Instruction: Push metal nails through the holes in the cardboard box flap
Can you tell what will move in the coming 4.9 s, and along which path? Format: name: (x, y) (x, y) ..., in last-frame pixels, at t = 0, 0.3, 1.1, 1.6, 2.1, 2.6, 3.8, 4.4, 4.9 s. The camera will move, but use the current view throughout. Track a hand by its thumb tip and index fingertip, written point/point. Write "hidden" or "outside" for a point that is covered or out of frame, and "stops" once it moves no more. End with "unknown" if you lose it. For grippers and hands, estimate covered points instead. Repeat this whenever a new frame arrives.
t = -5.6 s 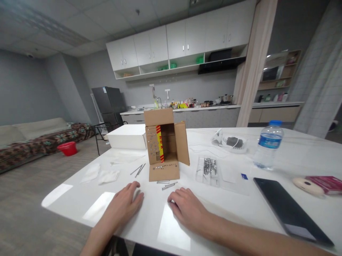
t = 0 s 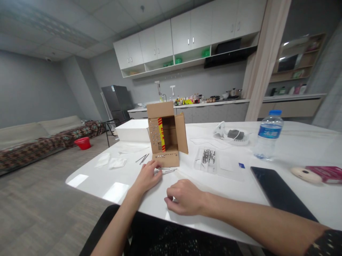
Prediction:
thin metal nail: hidden hidden (159, 168) (156, 151) (159, 146) (161, 148) hidden hidden hidden
thin metal nail: hidden hidden hidden (164, 169) (164, 169) (164, 169) (164, 169) (163, 167) (161, 154)
left hand: (159, 171)/(161, 170) (157, 170)/(159, 169) (157, 170)/(159, 170) (159, 153)/(158, 153) (159, 149)/(159, 149) (161, 152)/(161, 152) (164, 164)/(162, 166) (164, 169)/(162, 172) (160, 154)/(159, 156)

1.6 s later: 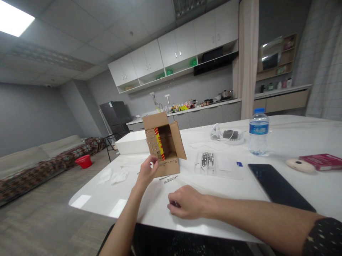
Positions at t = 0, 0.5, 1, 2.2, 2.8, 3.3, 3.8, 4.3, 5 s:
thin metal nail: (165, 178) (165, 178) (165, 178) (165, 178) (164, 176) (160, 163) (161, 160) stops
left hand: (158, 162)/(158, 162) (158, 158)/(158, 158) (160, 161)/(161, 160) (164, 172)/(163, 175) (165, 177)/(163, 181) (159, 163)/(159, 165) (160, 162)/(161, 162) stops

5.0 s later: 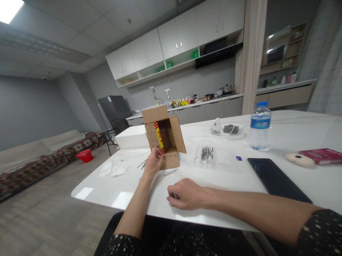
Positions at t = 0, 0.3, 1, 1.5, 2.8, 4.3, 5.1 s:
thin metal nail: (170, 173) (170, 173) (170, 171) (170, 170) (162, 153) stops
left hand: (162, 156)/(160, 154) (162, 156)/(161, 156) (169, 166)/(168, 167) (169, 170)/(169, 172) (161, 157)/(162, 155) (163, 155)/(163, 155) (165, 157)/(166, 157)

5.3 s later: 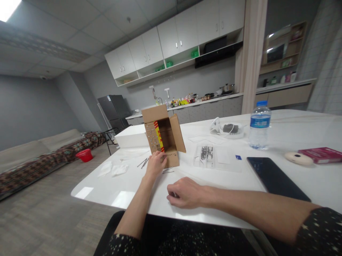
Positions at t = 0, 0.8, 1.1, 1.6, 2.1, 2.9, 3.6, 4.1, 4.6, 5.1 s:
thin metal nail: (168, 172) (168, 172) (170, 171) (170, 169) (166, 158) stops
left hand: (166, 158)/(167, 156) (171, 168)/(170, 170) (171, 168)/(169, 171) (171, 168)/(170, 170) (167, 159)/(168, 161) (168, 160)/(170, 160) (169, 162)/(167, 163) (170, 162)/(168, 163) stops

